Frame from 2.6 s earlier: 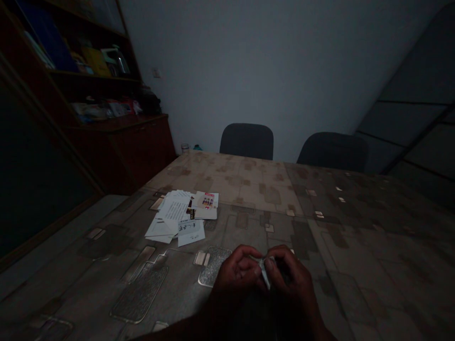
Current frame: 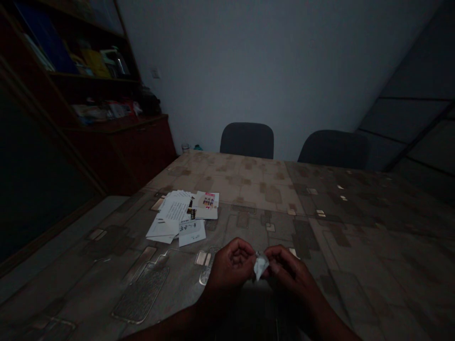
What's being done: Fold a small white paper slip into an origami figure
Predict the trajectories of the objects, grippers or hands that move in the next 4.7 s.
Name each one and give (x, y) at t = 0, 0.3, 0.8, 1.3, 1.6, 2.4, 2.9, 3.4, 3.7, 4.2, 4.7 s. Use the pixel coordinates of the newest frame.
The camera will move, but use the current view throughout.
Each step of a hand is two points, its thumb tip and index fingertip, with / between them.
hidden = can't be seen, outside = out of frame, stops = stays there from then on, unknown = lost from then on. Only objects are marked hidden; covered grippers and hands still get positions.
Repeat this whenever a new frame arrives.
left hand: (261, 257)/(253, 258) (261, 259)/(255, 259) (266, 266)/(264, 282) (261, 259)/(258, 255) (259, 254)/(251, 256) (262, 256)/(256, 261) (263, 262)/(260, 263) (266, 264)/(258, 262) (264, 267)/(258, 262) (259, 258)/(253, 256) (261, 259)/(253, 255)
right hand: (267, 263)/(263, 264) (262, 262)/(263, 265) (266, 257)/(267, 262) (266, 256)/(267, 263) (268, 258)/(260, 259) (261, 262)/(263, 265) (262, 262)/(269, 268) (261, 261)/(264, 264) (265, 263)/(266, 266) (260, 260)/(262, 262) (257, 263)/(264, 268)

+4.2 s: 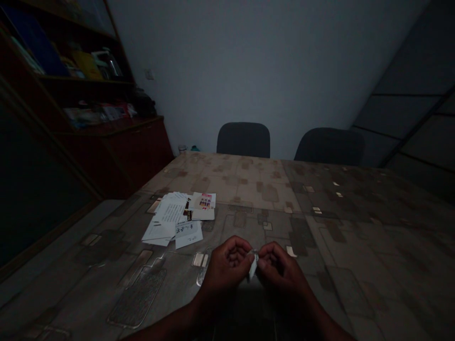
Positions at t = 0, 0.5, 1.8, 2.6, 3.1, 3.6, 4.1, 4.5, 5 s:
small folded white paper: (253, 265) (253, 267) (257, 259) (258, 255) (255, 257) (256, 269) (256, 269) (257, 274) (259, 274)
left hand: (256, 257)/(250, 255) (258, 258)/(250, 254) (260, 267)/(251, 271) (251, 256)/(250, 261) (256, 252)/(249, 254) (262, 254)/(251, 258) (259, 249)/(253, 259) (260, 255)/(251, 258) (260, 259)/(252, 259)

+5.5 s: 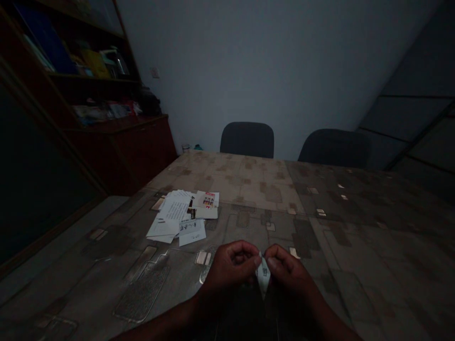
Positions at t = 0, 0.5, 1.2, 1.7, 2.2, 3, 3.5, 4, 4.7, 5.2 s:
left hand: (265, 257)/(259, 259) (265, 258)/(258, 261) (266, 259)/(258, 265) (265, 271)/(254, 257) (262, 273)/(252, 262) (263, 264)/(247, 258) (263, 254)/(257, 258) (263, 259)/(259, 262) (258, 256)/(255, 262) (257, 253)/(255, 263)

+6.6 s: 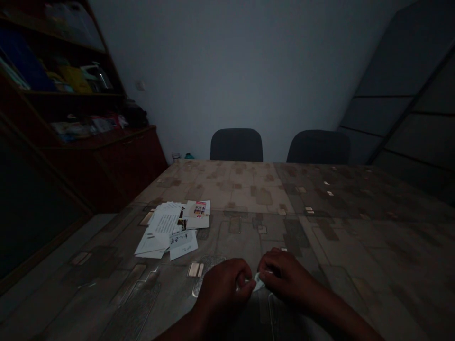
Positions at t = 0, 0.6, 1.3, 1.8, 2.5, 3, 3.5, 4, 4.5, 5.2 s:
left hand: (248, 282)/(248, 283) (254, 290)/(256, 297) (252, 293)/(256, 300) (251, 295)/(254, 302) (250, 300)/(255, 302) (248, 297)/(243, 305) (247, 293)/(240, 304) (246, 294)/(243, 306) (247, 296)/(249, 308) (247, 296)/(247, 306)
right hand: (261, 273)/(262, 282) (267, 271)/(264, 268) (269, 269)/(265, 264) (269, 266)/(264, 267) (271, 264)/(266, 263) (260, 278)/(256, 263) (260, 281)/(256, 261) (265, 269)/(261, 257) (264, 285)/(258, 258) (271, 279)/(262, 257)

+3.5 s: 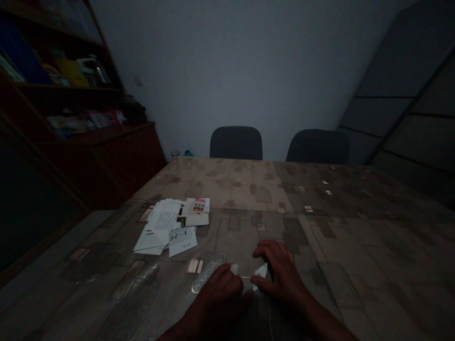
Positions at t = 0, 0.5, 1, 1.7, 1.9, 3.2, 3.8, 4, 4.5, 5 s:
small folded white paper: (260, 274) (258, 279) (260, 275) (259, 277) (259, 277) (253, 269) (253, 263) (251, 268) (255, 265) (251, 265)
left hand: (246, 289)/(239, 299) (244, 290)/(242, 301) (246, 292)/(247, 304) (245, 292)/(246, 302) (245, 294)/(244, 301) (249, 270)/(248, 278) (251, 267)/(246, 265) (249, 263)/(244, 264) (255, 271)/(243, 273) (248, 277)/(245, 264)
right hand: (259, 277)/(255, 258) (264, 266)/(260, 254) (263, 281)/(257, 255) (269, 275)/(261, 254) (274, 268)/(263, 250) (255, 268)/(258, 275) (257, 259)/(257, 271) (254, 264)/(252, 275) (265, 252)/(260, 254) (255, 266)/(255, 269)

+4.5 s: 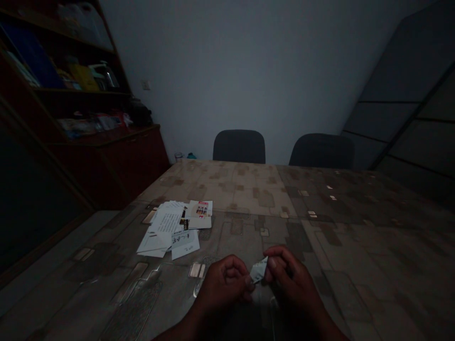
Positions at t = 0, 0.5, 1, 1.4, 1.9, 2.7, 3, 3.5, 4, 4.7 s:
small folded white paper: (259, 271) (254, 271) (255, 273) (256, 272) (255, 272) (251, 263) (253, 269) (253, 273) (250, 274) (246, 272)
left hand: (259, 278)/(245, 279) (251, 284)/(248, 270) (246, 280)/(250, 272) (247, 281)/(252, 273) (251, 277)/(252, 272) (255, 272)/(252, 278) (255, 272)/(250, 279) (254, 277)/(252, 270) (255, 270)/(246, 272) (248, 262)/(241, 271)
right hand: (268, 258)/(264, 260) (259, 272)/(258, 276) (257, 275)/(261, 287) (258, 275)/(262, 287) (261, 267)/(260, 276) (260, 273)/(255, 266) (262, 269)/(257, 263) (261, 270)/(255, 262) (258, 273)/(256, 263) (253, 277)/(253, 266)

